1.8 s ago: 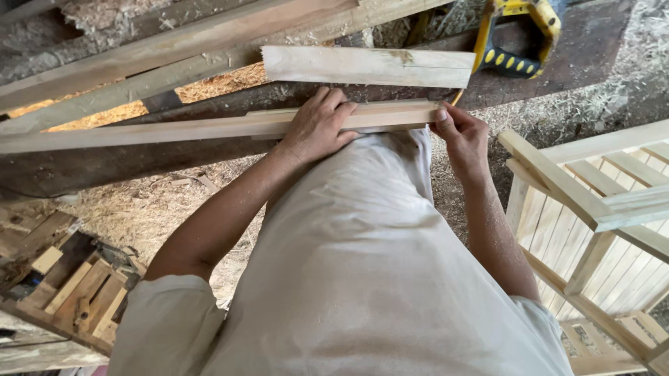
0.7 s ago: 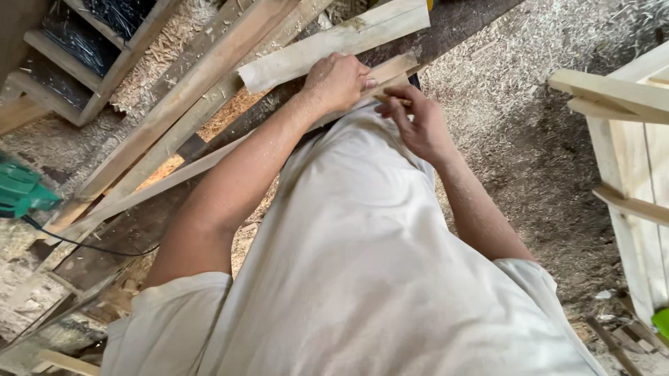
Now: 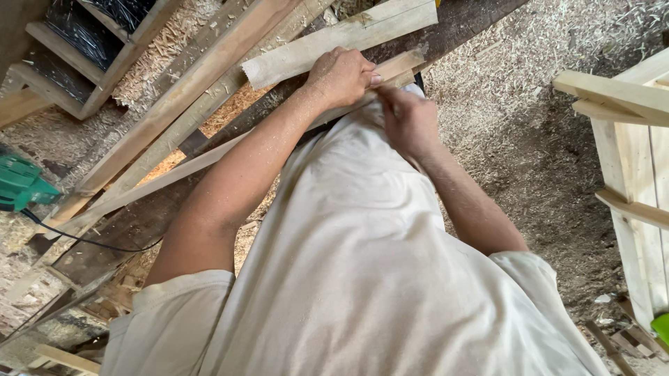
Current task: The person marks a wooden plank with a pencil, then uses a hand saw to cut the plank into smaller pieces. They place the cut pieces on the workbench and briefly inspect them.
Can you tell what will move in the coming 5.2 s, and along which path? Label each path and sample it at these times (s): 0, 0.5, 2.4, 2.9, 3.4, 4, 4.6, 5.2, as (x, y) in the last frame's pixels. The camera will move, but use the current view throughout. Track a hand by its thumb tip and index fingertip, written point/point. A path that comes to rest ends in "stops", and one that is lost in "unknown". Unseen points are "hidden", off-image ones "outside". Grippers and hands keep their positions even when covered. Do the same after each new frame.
yellow pencil: (380, 92) hidden hidden (162, 19) hidden hidden hidden hidden
short pale wooden plank: (395, 81) hidden (300, 228) (355, 245) (379, 258) (314, 286) (220, 364) outside
short pale wooden plank: (340, 40) (340, 40) (340, 40) (340, 40) (340, 40) (259, 195) (206, 367) outside
long wooden strip: (217, 156) (240, 130) (213, 111) (213, 111) (213, 111) (213, 111) (213, 111) hidden
left hand: (380, 79)/(374, 77) (386, 82)/(375, 39) (308, 236)/(300, 230) (355, 249)/(354, 247) (381, 262)/(387, 254) (307, 287)/(315, 280) (213, 365)/(223, 356) outside
right hand: (385, 96)/(382, 88) (441, 32)/(435, 12) outside (213, 35)/(231, 32) (286, 79)/(278, 60) (266, 213)/(261, 187) (202, 363)/(215, 356) (180, 369)/(188, 361)

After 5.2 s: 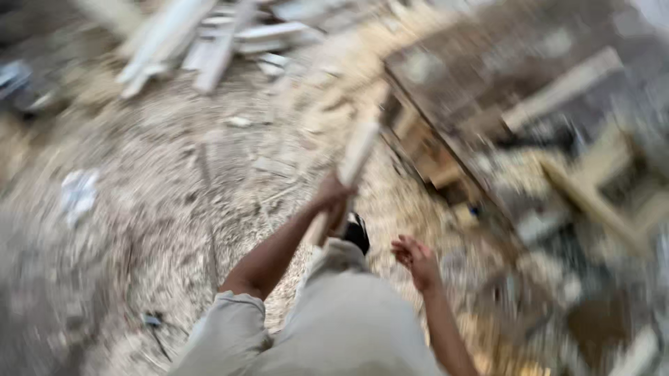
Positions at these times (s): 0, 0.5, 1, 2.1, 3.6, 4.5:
short pale wooden plank: (350, 172) (429, 45) (419, 73) (419, 73) (446, 112) (487, 141)
short pale wooden plank: (355, 180) (433, 48) (423, 69) stops
left hand: (359, 190)/(343, 173) (420, 76)/(421, 48) (429, 158)/(423, 162) (442, 225)/(443, 232) (409, 149)/(406, 153) (454, 165)/(456, 151)
right hand: (412, 245)/(402, 244) (459, 226)/(451, 229) (480, 249)/(477, 251) (489, 255)/(482, 253) (413, 134)/(434, 144) (432, 158)/(474, 154)

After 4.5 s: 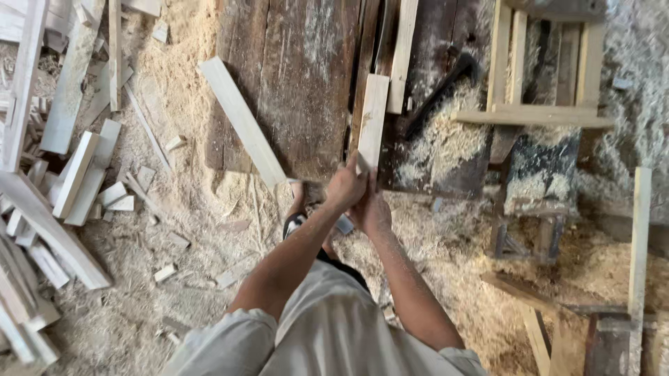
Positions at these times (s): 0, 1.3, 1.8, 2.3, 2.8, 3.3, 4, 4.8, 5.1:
short pale wooden plank: (371, 127) (374, 107) (374, 103) (374, 107) (375, 97) (375, 99) (379, 85) (382, 73) (383, 69)
left hand: (365, 171)/(352, 150) (370, 153)/(355, 130) (371, 149)/(356, 128) (369, 152)/(356, 131) (372, 144)/(357, 124) (373, 145)/(360, 127) (375, 132)/(361, 114) (380, 116)/(364, 99) (381, 112)/(364, 97)
right hand: (343, 196)/(374, 160) (350, 184)/(381, 148) (351, 180)/(382, 144) (348, 183)/(380, 147) (352, 178)/(382, 140) (356, 177)/(384, 140) (359, 166)/(386, 130) (363, 154)/(389, 113) (362, 154)/(389, 110)

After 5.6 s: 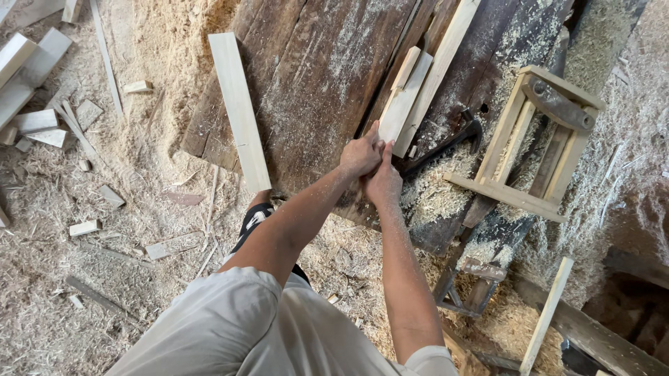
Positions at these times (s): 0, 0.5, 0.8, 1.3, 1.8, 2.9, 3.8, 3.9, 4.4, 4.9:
short pale wooden plank: (402, 101) (345, 190) (319, 133) (307, 116) stops
short pale wooden plank: (239, 113) (239, 113) (236, 95) (352, 221) (368, 165) (379, 143) (386, 130) (387, 128) (391, 121) (394, 114)
left hand: (386, 140)/(376, 116) (313, 207)/(304, 180) (272, 159)/(230, 147) (274, 204)/(283, 182) (349, 204)/(338, 178) (359, 186)/(351, 158) (368, 175)/(358, 148) (369, 173)/(360, 146) (373, 165)/(364, 138) (379, 160)/(367, 133)
right hand: (359, 168)/(395, 138) (317, 251)/(347, 221) (310, 201)/(331, 169) (408, 195)/(352, 186) (337, 208)/(369, 192) (329, 214)/(372, 193) (336, 206)/(379, 180) (337, 204)/(380, 178) (340, 195)/(383, 170) (342, 187)/(387, 164)

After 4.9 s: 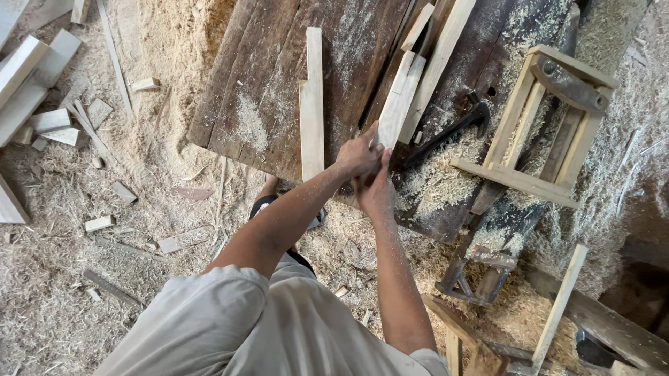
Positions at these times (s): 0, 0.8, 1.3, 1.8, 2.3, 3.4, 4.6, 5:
short pale wooden plank: (313, 107) (313, 107) (313, 107) (313, 107) (305, 137) outside outside outside
short pale wooden plank: (399, 100) (405, 88) (407, 86) (368, 208) (389, 268) outside outside outside
black claw hammer: (450, 133) (450, 133) (450, 133) (450, 133) (450, 133) (450, 133) (453, 330) outside
left hand: (385, 148)/(372, 121) (391, 134)/(380, 109) (393, 129)/(383, 100) (329, 217)/(321, 214) (308, 185)/(296, 171) (372, 213)/(362, 210) (457, 348)/(448, 344) outside
right hand: (349, 176)/(394, 151) (357, 166)/(398, 142) (357, 161)/(400, 135) (336, 251)/(354, 244) (356, 278)/(367, 288) outside outside outside

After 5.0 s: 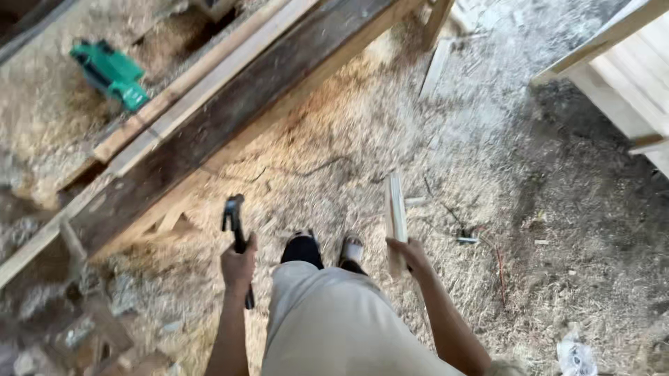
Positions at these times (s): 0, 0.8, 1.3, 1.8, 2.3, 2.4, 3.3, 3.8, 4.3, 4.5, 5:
short pale wooden plank: (394, 222) (379, 11) outside outside stops
short pale wooden plank: (400, 222) (383, 8) outside outside stops
black claw hammer: (239, 244) (313, 69) (333, 27) outside outside outside (502, 21) (494, 28) (490, 1) outside outside
left hand: (253, 235)/(252, 251) (327, 66)/(322, 83) (344, 32)/(341, 53) outside outside outside outside outside outside outside outside
right hand: (387, 240)/(393, 243) (412, 44)/(421, 15) outside outside outside outside/(495, 13) (489, 29)/(485, 36) (483, 34)/(477, 40) (473, 9)/(471, 18) outside outside

